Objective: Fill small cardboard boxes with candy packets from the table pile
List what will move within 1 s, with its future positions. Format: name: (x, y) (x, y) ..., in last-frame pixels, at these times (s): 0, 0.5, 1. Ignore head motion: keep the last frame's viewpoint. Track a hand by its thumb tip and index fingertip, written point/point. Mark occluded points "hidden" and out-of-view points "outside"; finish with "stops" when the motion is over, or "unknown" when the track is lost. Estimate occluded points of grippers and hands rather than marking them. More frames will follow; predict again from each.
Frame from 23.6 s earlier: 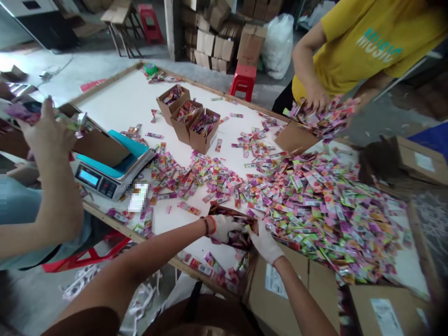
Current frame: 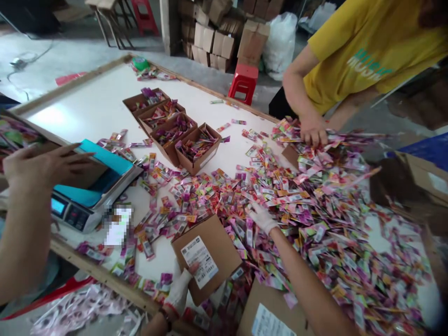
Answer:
small cardboard box: (206, 257) (204, 268) (201, 285)
handful of candy packets: (246, 205) (222, 227) (198, 284)
right hand: (244, 213)/(244, 208) (222, 240)/(222, 233) (211, 311)/(197, 308)

